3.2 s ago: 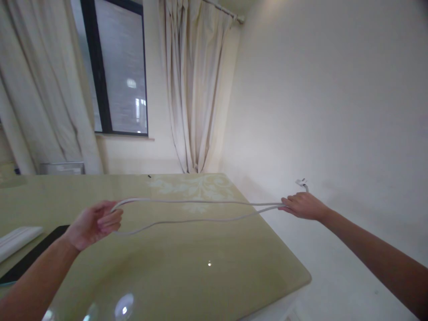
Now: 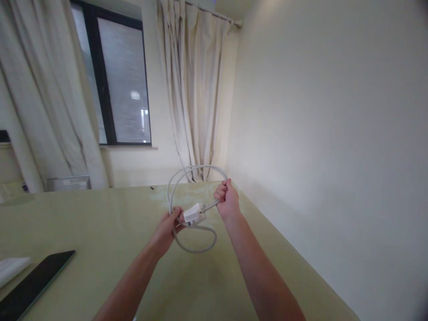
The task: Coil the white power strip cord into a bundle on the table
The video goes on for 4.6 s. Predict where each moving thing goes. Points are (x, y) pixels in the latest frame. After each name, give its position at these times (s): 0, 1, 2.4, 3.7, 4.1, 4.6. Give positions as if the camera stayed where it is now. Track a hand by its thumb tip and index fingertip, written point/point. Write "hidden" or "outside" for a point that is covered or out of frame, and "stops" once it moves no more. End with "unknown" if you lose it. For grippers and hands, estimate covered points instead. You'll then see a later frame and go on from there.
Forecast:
white power strip with cord: (195, 209) (191, 206) (180, 219) (182, 213) (186, 222) (227, 220)
left hand: (182, 207)/(180, 213) (162, 192)/(169, 201) (139, 185)/(151, 177) (176, 199)/(173, 206) (180, 202)/(180, 207) (215, 216)/(213, 217)
right hand: (229, 174)/(226, 185) (221, 176)/(220, 176) (190, 209)/(193, 217) (192, 202)/(193, 204) (196, 204)/(199, 209) (225, 207)/(227, 209)

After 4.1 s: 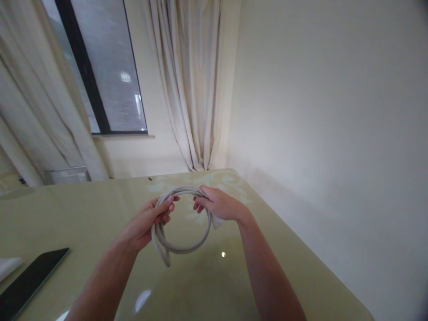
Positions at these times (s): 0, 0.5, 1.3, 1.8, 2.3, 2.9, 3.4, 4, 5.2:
white power strip with cord: (184, 220) (230, 211) (242, 210) (246, 210) (246, 210) (243, 208) (240, 210) (209, 195) (197, 185)
left hand: (176, 197)/(177, 200) (216, 207)/(215, 207) (228, 215)/(212, 201) (200, 252)/(195, 264) (201, 272)/(197, 284) (191, 247)/(198, 246) (193, 255)/(203, 253) (185, 208)/(181, 194) (146, 197)/(147, 197)
right hand: (195, 198)/(199, 203) (228, 197)/(229, 199) (241, 191)/(243, 187) (213, 254)/(218, 256) (214, 253)/(224, 260) (241, 197)/(242, 195) (237, 199)/(238, 195) (205, 185)/(208, 184) (245, 156)/(243, 173)

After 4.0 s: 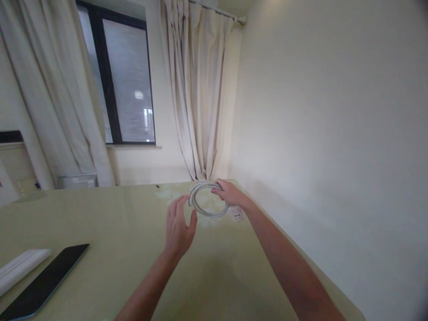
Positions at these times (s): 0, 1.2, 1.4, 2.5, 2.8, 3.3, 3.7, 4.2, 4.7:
white power strip with cord: (214, 201) (204, 190) (204, 203) (193, 212) (193, 212) (191, 210) (189, 207) (201, 211) (212, 195)
left hand: (193, 210)/(190, 198) (157, 201)/(158, 201) (170, 211)/(166, 213) (168, 184)/(174, 189) (172, 184)/(175, 190) (167, 183)/(168, 189) (169, 182)/(173, 183) (189, 198)/(188, 200) (189, 202)/(189, 211)
right hand: (210, 191)/(213, 191) (245, 166)/(244, 181) (239, 166)/(239, 179) (210, 184)/(205, 189) (214, 181)/(211, 189) (210, 188)/(196, 196) (207, 189)/(199, 183) (218, 176)/(212, 184) (246, 169)/(239, 175)

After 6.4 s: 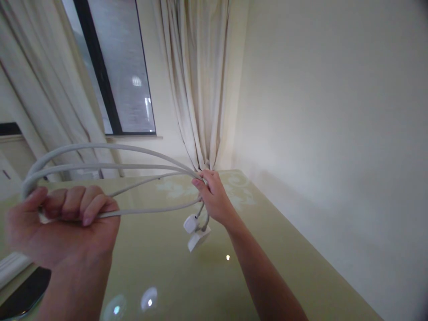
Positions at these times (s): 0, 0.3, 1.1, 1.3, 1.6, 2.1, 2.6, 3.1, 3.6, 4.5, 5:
white power strip with cord: (140, 183) (159, 189) (204, 216) (195, 207) (207, 197) (208, 202) (215, 190) (232, 195) (233, 188) (203, 184) (193, 187)
left hand: (60, 196)/(54, 217) (92, 184)/(67, 201) (176, 203)/(161, 212) (160, 200)/(153, 209) (168, 195)/(160, 204) (157, 203)/(155, 210) (187, 199)/(182, 206) (209, 210)/(199, 216) (227, 225)/(210, 216) (195, 198)/(192, 194) (199, 204)/(196, 193)
right hand: (193, 180)/(194, 182) (200, 183)/(207, 168) (279, 177)/(251, 191) (276, 171)/(263, 190) (274, 161)/(268, 179) (255, 164)/(263, 179) (274, 167)/(269, 181) (301, 174)/(290, 185) (301, 171)/(291, 185) (241, 174)/(229, 193) (230, 168)/(223, 191)

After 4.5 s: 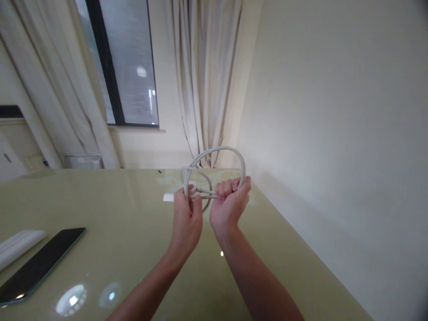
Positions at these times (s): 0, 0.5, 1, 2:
white power strip with cord: (207, 181) (197, 183) (193, 190) (185, 194)
left hand: (199, 195)/(195, 190) (202, 201)/(199, 189) (196, 205)/(204, 195) (147, 178)/(147, 185)
right hand: (248, 174)/(234, 191) (236, 166)/(227, 189) (198, 173)/(197, 189) (219, 169)/(217, 179)

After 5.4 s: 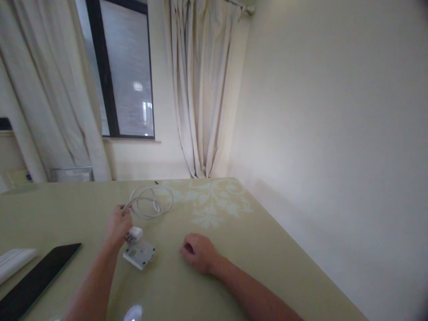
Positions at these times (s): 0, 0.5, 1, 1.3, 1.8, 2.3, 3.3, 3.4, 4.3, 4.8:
white power strip with cord: hidden (184, 210) (194, 204) (196, 206) (193, 215) (186, 204) (193, 200) (195, 197) (212, 197) (199, 189)
right hand: (183, 249)/(187, 251) (193, 196)/(200, 179) (221, 177)/(220, 182) (214, 178)/(213, 181) (197, 188)/(196, 190) (198, 188)/(193, 181) (219, 172)/(217, 178) (229, 168)/(224, 175) (247, 164)/(242, 184) (227, 170)/(216, 169)

